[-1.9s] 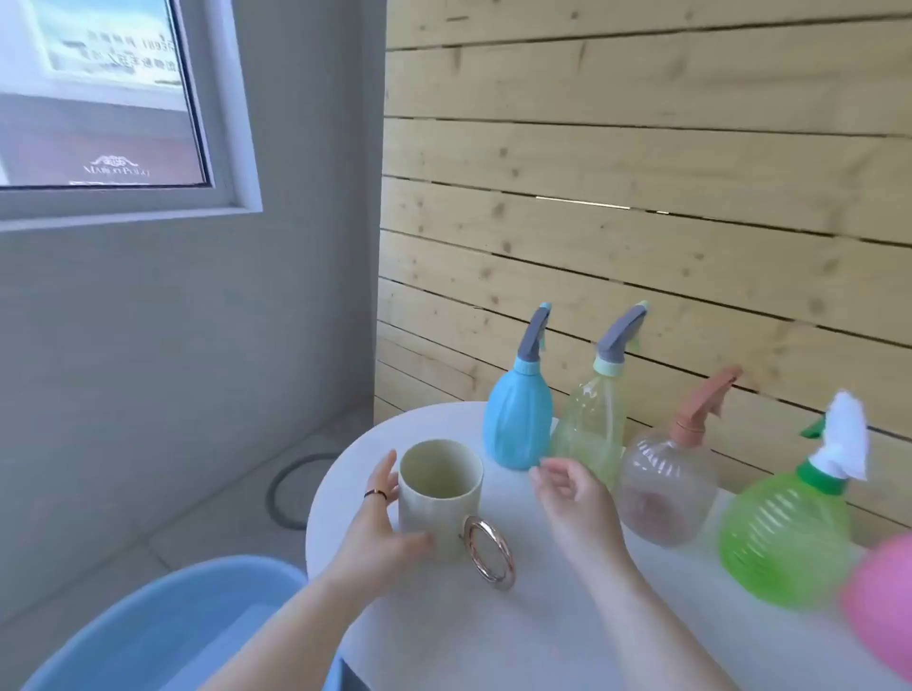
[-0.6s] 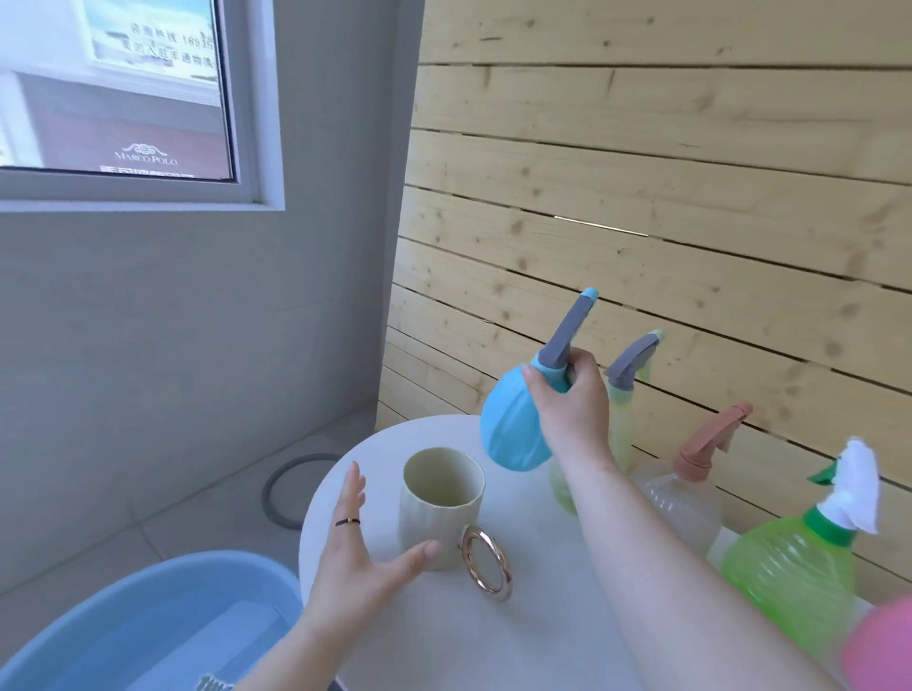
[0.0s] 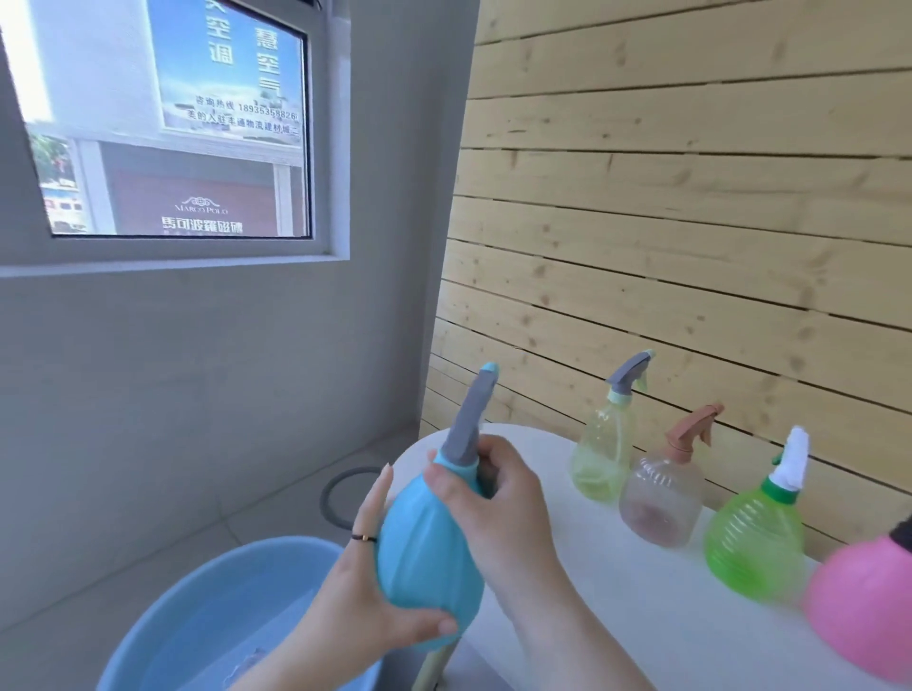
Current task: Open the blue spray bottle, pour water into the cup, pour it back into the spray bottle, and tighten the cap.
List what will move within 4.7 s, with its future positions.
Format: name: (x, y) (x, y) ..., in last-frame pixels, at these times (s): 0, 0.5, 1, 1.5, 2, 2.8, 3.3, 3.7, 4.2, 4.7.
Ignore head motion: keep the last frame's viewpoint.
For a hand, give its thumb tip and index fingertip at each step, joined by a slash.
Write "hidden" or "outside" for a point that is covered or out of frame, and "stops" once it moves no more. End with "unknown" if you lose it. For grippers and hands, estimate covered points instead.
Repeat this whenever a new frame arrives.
blue spray bottle body: (428, 556) (354, 579) (357, 531) (406, 547) (397, 574) (386, 568) (388, 579) (392, 581) (387, 586) (381, 576)
grey and blue spray head: (469, 417) (379, 432) (370, 420) (432, 438) (462, 455) (423, 434) (556, 362) (633, 464) (605, 569) (626, 568)
right hand: (412, 467)/(439, 455) (329, 475)/(341, 477) (372, 459)/(365, 441) (409, 472)/(391, 463) (402, 479)/(391, 478) (386, 465)/(396, 472) (501, 382)/(502, 380) (605, 486)/(602, 470) (602, 586)/(610, 565) (522, 513)/(540, 491)

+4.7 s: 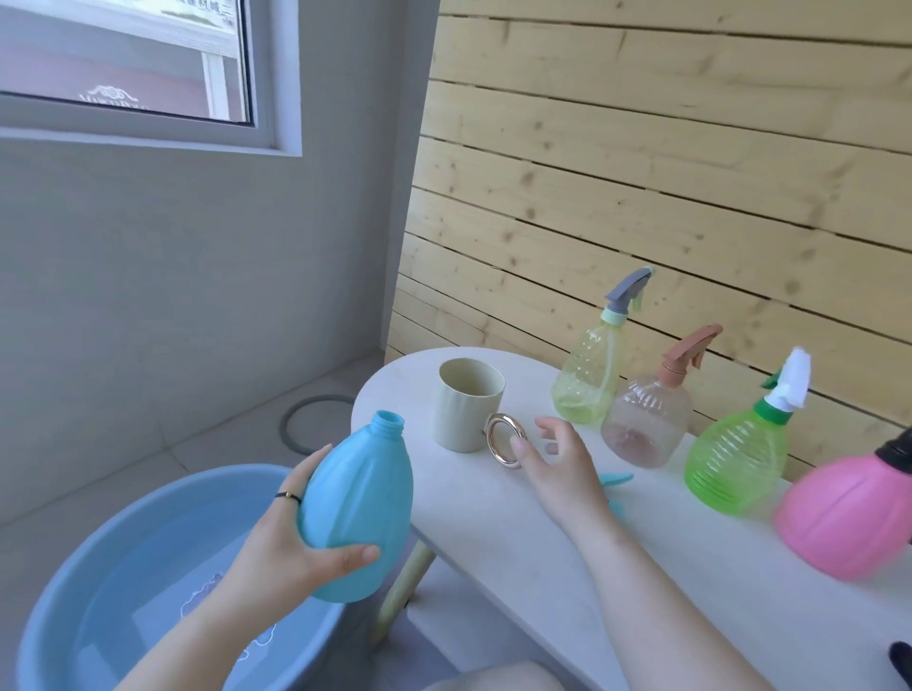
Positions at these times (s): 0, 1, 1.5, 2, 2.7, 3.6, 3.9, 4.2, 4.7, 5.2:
blue spray bottle body: (358, 507) (137, 490) (66, 583) (72, 600) (66, 587) (100, 617) (101, 613) (108, 615) stops
cream mug with copper ring handle: (469, 403) (331, 376) (229, 517) (267, 525) (235, 570) (202, 534) (190, 535) (192, 533) (185, 531) (183, 525)
left hand: (378, 567)/(339, 440) (165, 517)/(121, 439) (96, 602)/(41, 549) (97, 633)/(43, 566) (98, 620)/(51, 556) (126, 649)/(73, 586) (124, 641)/(78, 581) (130, 640)/(79, 580) stops
right hand: (512, 436)/(530, 414) (368, 392)/(371, 414) (254, 506)/(260, 522) (277, 575)/(282, 567) (260, 574)/(272, 573) (240, 532)/(250, 547) (226, 532)/(241, 548) (225, 531)/(243, 550) (221, 529)/(244, 540) (219, 525)/(241, 538)

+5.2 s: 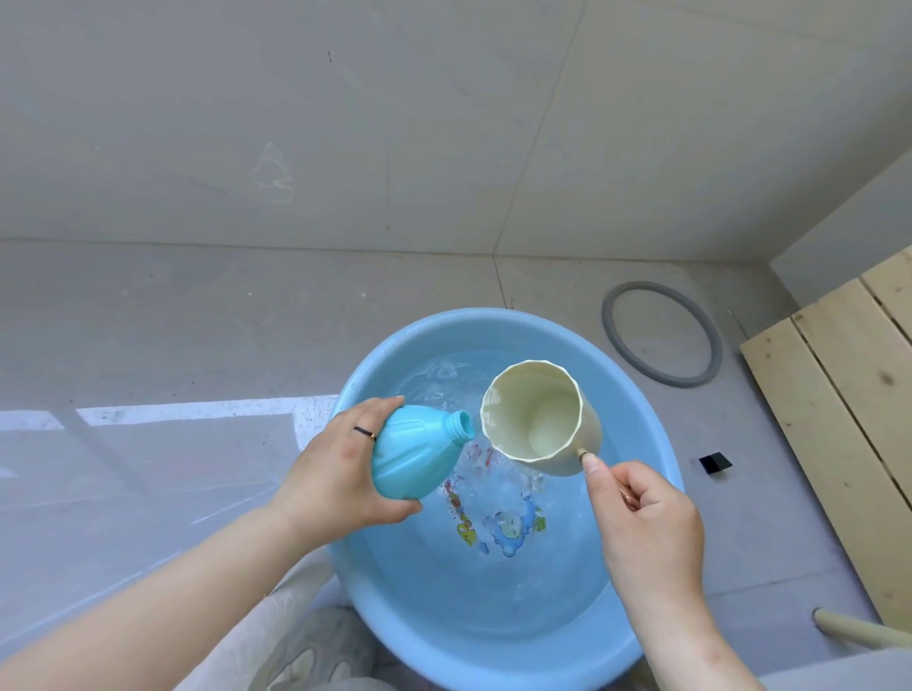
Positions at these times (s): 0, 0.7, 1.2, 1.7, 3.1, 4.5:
right hand: (583, 452)/(621, 518) (578, 451)/(611, 514) (570, 442)/(599, 504) (579, 450)/(600, 503) (581, 447)/(601, 495) (583, 443)/(601, 489)

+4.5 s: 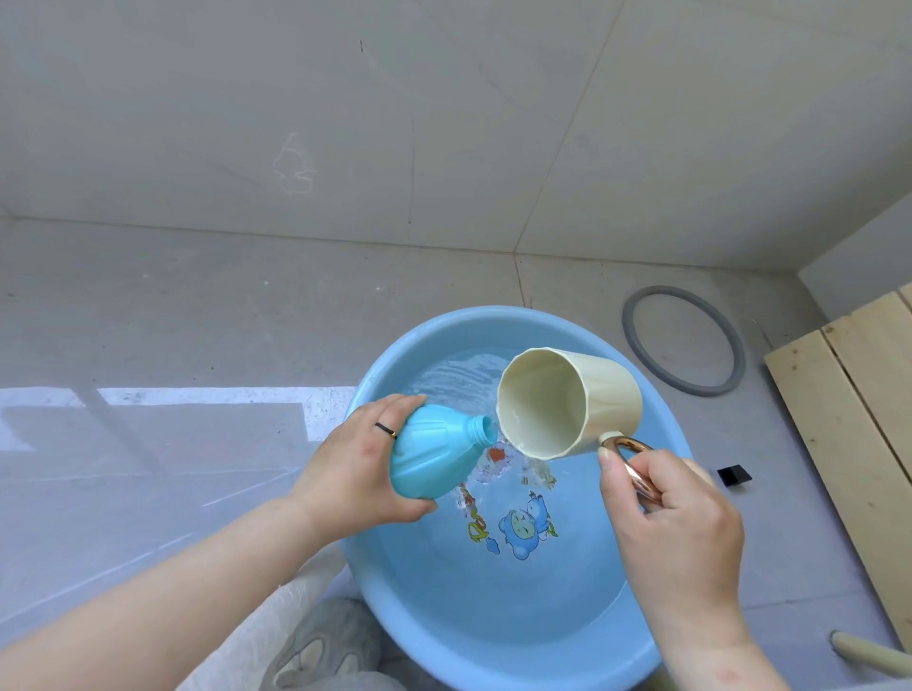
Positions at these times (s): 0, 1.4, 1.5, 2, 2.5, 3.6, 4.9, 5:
blue spray bottle body: (437, 450) (438, 450) (438, 450) (438, 452) (438, 452) (438, 453) (410, 435) (413, 436)
cream mug with copper ring handle: (567, 403) (562, 403) (564, 403) (561, 397) (562, 394) (558, 388) (537, 441) (548, 425)
left hand: (447, 510)/(434, 385) (444, 507)/(433, 386) (437, 506)/(434, 387) (438, 511)/(435, 386) (436, 510)/(433, 390) (432, 513)/(434, 386) (420, 497)/(410, 383) (421, 497)/(419, 385)
right hand: (611, 450)/(627, 498) (602, 450)/(622, 498) (604, 449)/(622, 501) (601, 449)/(618, 497) (603, 442)/(620, 497) (595, 448)/(611, 496) (567, 462)/(578, 493) (578, 456)/(579, 484)

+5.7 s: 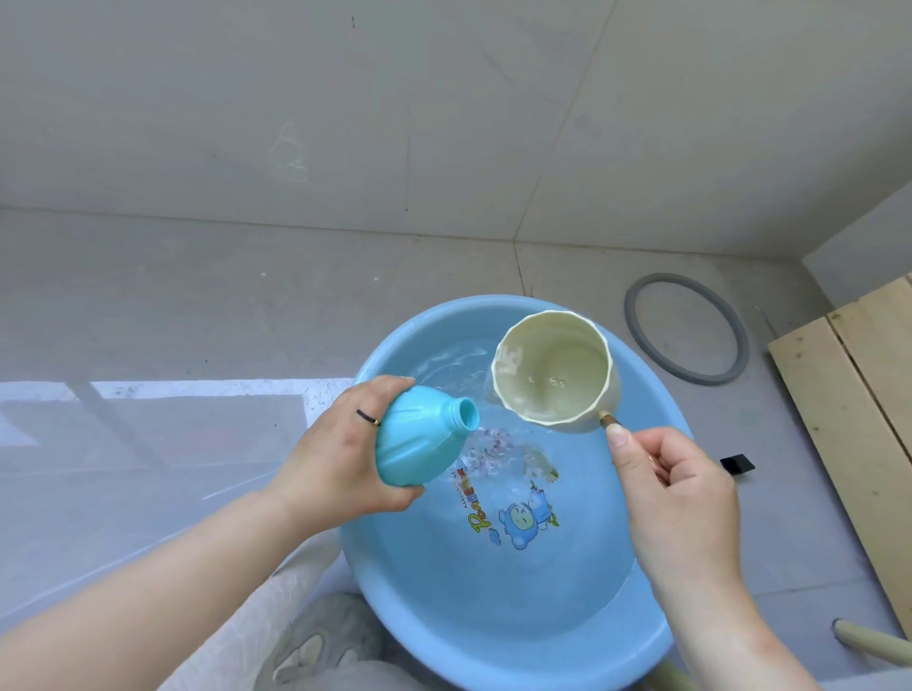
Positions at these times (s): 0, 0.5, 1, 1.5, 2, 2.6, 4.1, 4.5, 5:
right hand: (606, 424)/(627, 480) (610, 446)/(610, 477) (613, 448)/(616, 481) (610, 442)/(618, 476) (611, 436)/(619, 475) (608, 437)/(617, 472) (602, 436)/(618, 479) (602, 437)/(616, 480) (602, 430)/(608, 478)

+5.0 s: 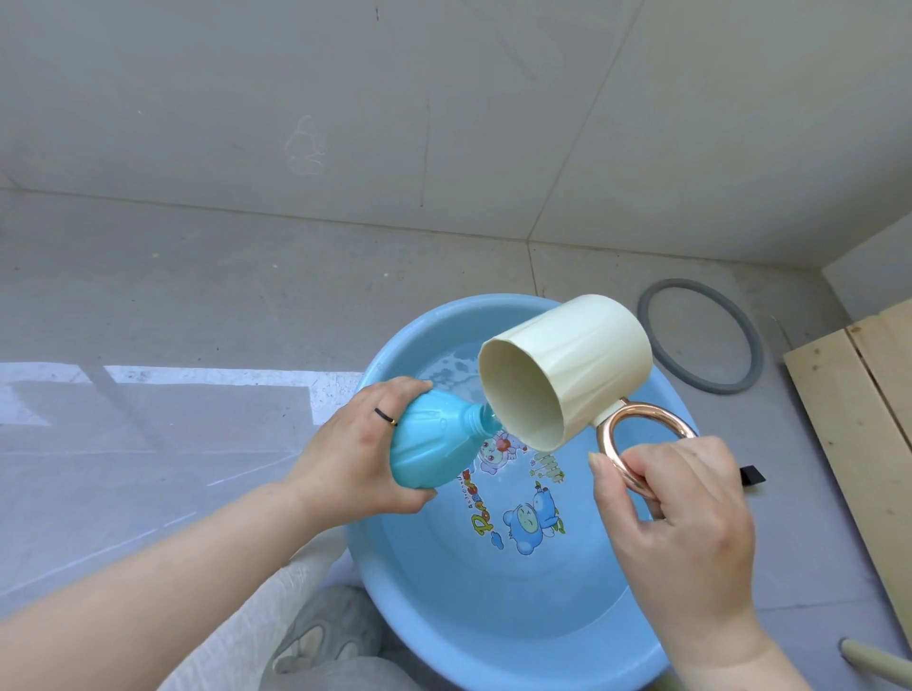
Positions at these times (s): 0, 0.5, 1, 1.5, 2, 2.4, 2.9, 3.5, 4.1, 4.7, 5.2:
blue spray bottle body: (439, 437) (439, 438) (440, 439) (438, 438) (436, 440) (422, 442) (797, 462) hidden hidden hidden hidden
cream mug with copper ring handle: (566, 370) (567, 367) (564, 364) (579, 363) (518, 368) (480, 352) hidden hidden hidden hidden hidden
left hand: (434, 499)/(439, 385) (436, 498)/(440, 384) (435, 499)/(442, 384) (436, 499)/(445, 384) (437, 502)/(440, 386) (433, 508)/(432, 390) (836, 677)/(840, 252) unknown
right hand: (617, 434)/(620, 483) (607, 434)/(620, 482) (599, 440)/(616, 479) (606, 438)/(620, 481) (538, 417)/(523, 437) (489, 402)/(474, 420) outside unknown

